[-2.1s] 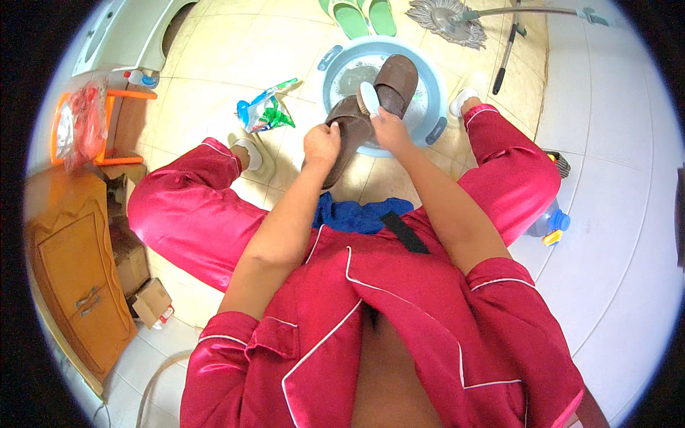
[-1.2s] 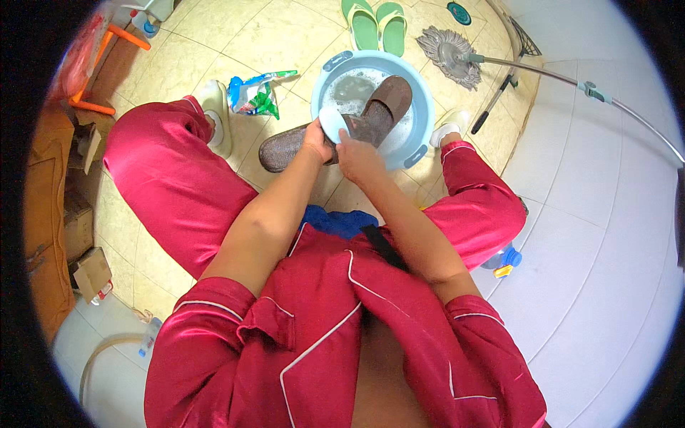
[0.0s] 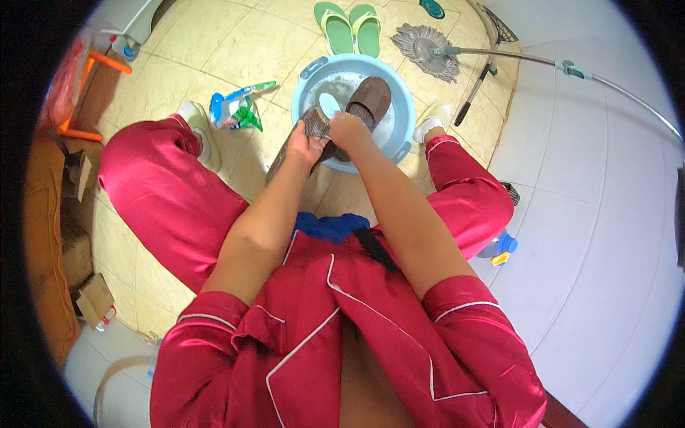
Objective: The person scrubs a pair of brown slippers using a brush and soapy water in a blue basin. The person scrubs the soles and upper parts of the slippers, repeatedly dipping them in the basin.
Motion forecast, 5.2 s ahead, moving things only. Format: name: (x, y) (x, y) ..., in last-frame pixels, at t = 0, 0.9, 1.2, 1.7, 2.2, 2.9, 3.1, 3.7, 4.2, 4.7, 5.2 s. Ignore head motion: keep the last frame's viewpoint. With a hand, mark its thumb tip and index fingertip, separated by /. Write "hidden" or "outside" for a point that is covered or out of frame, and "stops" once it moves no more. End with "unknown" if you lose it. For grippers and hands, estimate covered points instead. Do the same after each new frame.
light blue scrub brush: (331, 108) (323, 114) (322, 118) (327, 121) (325, 98) (318, 135) (320, 124) (330, 107) (324, 156) (327, 142) (317, 94)
left hand: (299, 117)/(318, 111) (293, 115)/(308, 115) (296, 117)/(312, 113) (305, 111)/(307, 115) (294, 108)/(309, 102) (288, 113)/(304, 104) (292, 114)/(307, 104) (298, 114)/(312, 108) (287, 117)/(299, 107) stops
right hand: (331, 123)/(334, 119) (326, 132)/(328, 125) (326, 138)/(329, 132) (329, 138)/(329, 131) (326, 115)/(330, 105) (325, 163)/(328, 146) (326, 148)/(329, 133) (330, 129)/(335, 113) (331, 181)/(334, 163) (333, 165)/(335, 149) (323, 113)/(323, 103)

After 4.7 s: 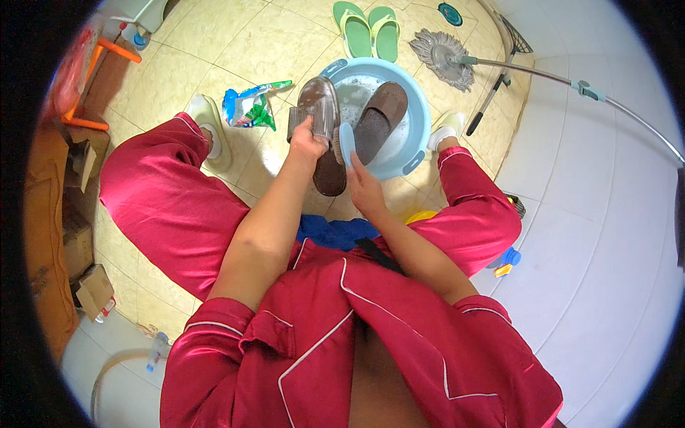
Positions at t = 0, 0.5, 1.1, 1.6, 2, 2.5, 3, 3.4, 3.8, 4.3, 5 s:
light blue scrub brush: (347, 146) (339, 96) (340, 87) (363, 118) (357, 108) (364, 112) (333, 142) (338, 142) (331, 96) (330, 147) (319, 100)
left hand: (308, 115)/(319, 112) (304, 114)/(315, 107) (313, 115)/(325, 112) (311, 113)/(325, 121) (317, 120)/(308, 159) (317, 120)/(310, 135) (314, 116)/(299, 137) (316, 118)/(303, 138) (317, 121)/(302, 134) (325, 158)/(311, 153) (327, 158)/(313, 157)
right hand: (351, 170)/(354, 153) (344, 116)/(345, 105) (345, 104)/(346, 95) (366, 134)/(369, 125) (362, 125)/(361, 115) (368, 138)/(373, 122) (334, 153)/(339, 141) (340, 161)/(343, 145) (332, 131)/(337, 135) (338, 164)/(335, 153) (331, 137)/(333, 133)

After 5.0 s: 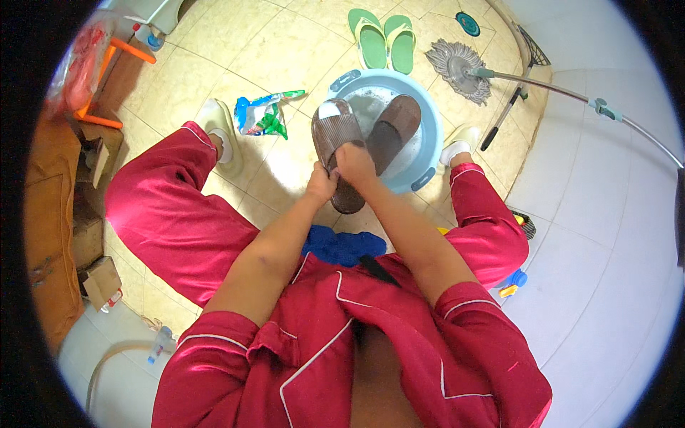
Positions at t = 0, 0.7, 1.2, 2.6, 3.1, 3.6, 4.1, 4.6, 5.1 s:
brown slipper: (339, 146) (336, 141) (340, 145) (314, 125) (319, 130) (321, 132) (322, 131) (325, 131) (321, 127)
light blue scrub brush: (330, 112) (340, 99) (351, 103) (328, 139) (342, 176) (351, 179) (334, 178) (346, 179) (358, 173)
left hand: (337, 170)/(323, 168) (335, 165)/(323, 164) (338, 164)/(327, 164) (307, 137)/(304, 143) (310, 141)/(309, 143) (308, 139)/(319, 138) (302, 132)/(324, 130) (311, 131)/(315, 140) (311, 128)/(313, 136)
right hand: (340, 151)/(343, 146) (336, 145)/(339, 144) (346, 144)/(351, 145) (336, 161)/(338, 148) (354, 204)/(356, 186) (363, 205)/(364, 186) (350, 203)/(348, 186) (360, 203)/(359, 183) (368, 197)/(367, 178)

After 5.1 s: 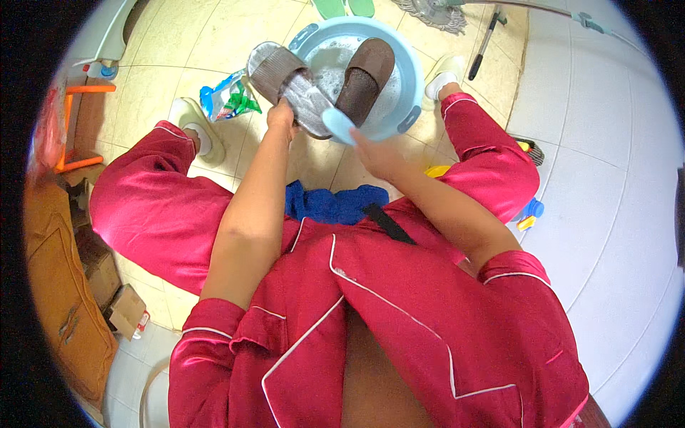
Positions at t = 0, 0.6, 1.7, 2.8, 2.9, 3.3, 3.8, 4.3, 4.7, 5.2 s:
brown slipper: (293, 90) (296, 90) (316, 89) (314, 101) (316, 100) (323, 94) (320, 99) (314, 102) (324, 95) (325, 105)
light blue scrub brush: (340, 126) (344, 130) (342, 68) (342, 86) (359, 86) (314, 104) (368, 74) (328, 85) (301, 105) (375, 80)
left hand: (282, 94)/(288, 102) (284, 99)/(289, 105) (300, 58)/(288, 59) (285, 113)/(285, 100) (286, 112)/(285, 99) (284, 114)/(283, 101) (289, 116)/(287, 102) (287, 113)/(286, 101) (284, 118)/(285, 107) (290, 120)/(291, 107)
right hand: (357, 148)/(352, 129) (362, 151)/(356, 134) (347, 107)/(361, 93) (349, 114)/(347, 103) (365, 109)/(363, 101) (333, 125)/(329, 110) (370, 83)/(370, 75) (341, 104)/(340, 88) (318, 122)/(314, 103) (373, 93)/(376, 83)

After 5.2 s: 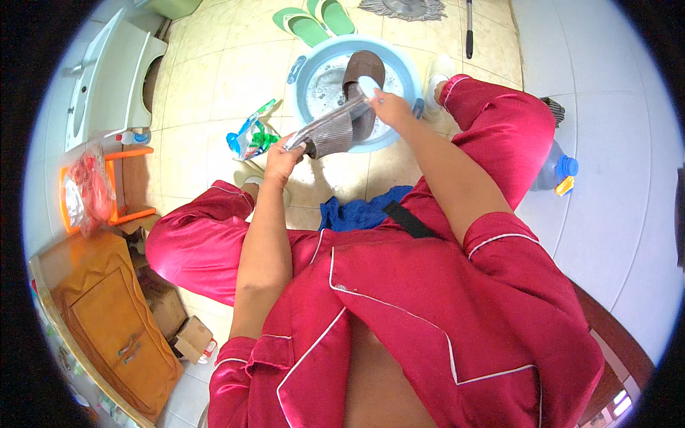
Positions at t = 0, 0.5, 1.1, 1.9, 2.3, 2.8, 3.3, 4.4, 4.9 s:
brown slipper: (331, 124) (334, 134) (324, 132) (326, 134) (327, 126) (329, 130) (326, 126) (334, 115) (343, 118)
light blue scrub brush: (369, 89) (321, 122) (354, 109) (310, 94) (316, 79) (293, 107) (319, 93) (326, 63) (318, 76)
left hand: (304, 145)/(303, 134) (307, 145)/(305, 137) (300, 142)/(298, 130) (308, 131)/(299, 120) (317, 124)/(304, 102) (315, 122)/(310, 107) (306, 125)/(302, 113) (330, 117)/(321, 99) (327, 108)/(320, 96)
right hand: (370, 101)/(373, 91) (342, 133)/(333, 118) (365, 123)/(357, 109) (324, 128)/(323, 83) (332, 111)/(320, 71) (319, 115)/(304, 98) (338, 106)/(326, 87) (341, 96)/(331, 54) (337, 98)/(327, 80)

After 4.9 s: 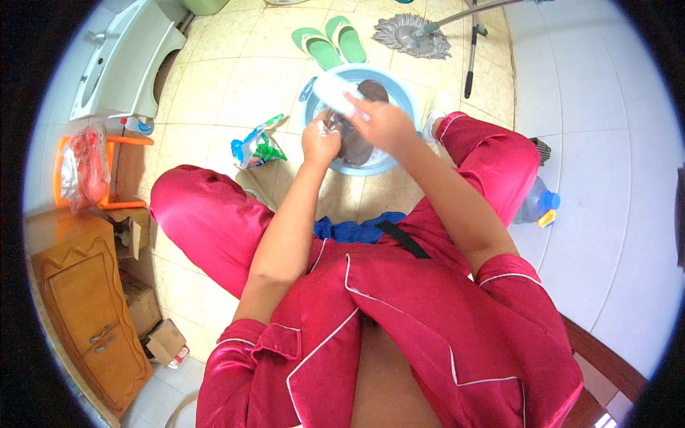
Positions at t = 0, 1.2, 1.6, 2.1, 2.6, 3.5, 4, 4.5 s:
brown slipper: (350, 140) (343, 134) (332, 134) (339, 129) (323, 134) (329, 150) (322, 152) (329, 146)
light blue scrub brush: (337, 96) (340, 93) (335, 98) (327, 101) (324, 102) (337, 134) (336, 142) (347, 142)
left hand: (336, 129)/(331, 116) (332, 126)/(327, 121) (321, 118)/(316, 114) (322, 119)/(325, 120) (318, 146)/(313, 135) (320, 155)/(313, 143) (312, 163)/(309, 154) (322, 166)/(318, 158)
right hand: (352, 119)/(344, 101) (351, 111)/(349, 95) (339, 122)/(348, 90) (344, 137)/(337, 93) (337, 130)/(326, 103) (355, 150)/(346, 134) (351, 158)/(348, 142) (355, 157)/(354, 141)

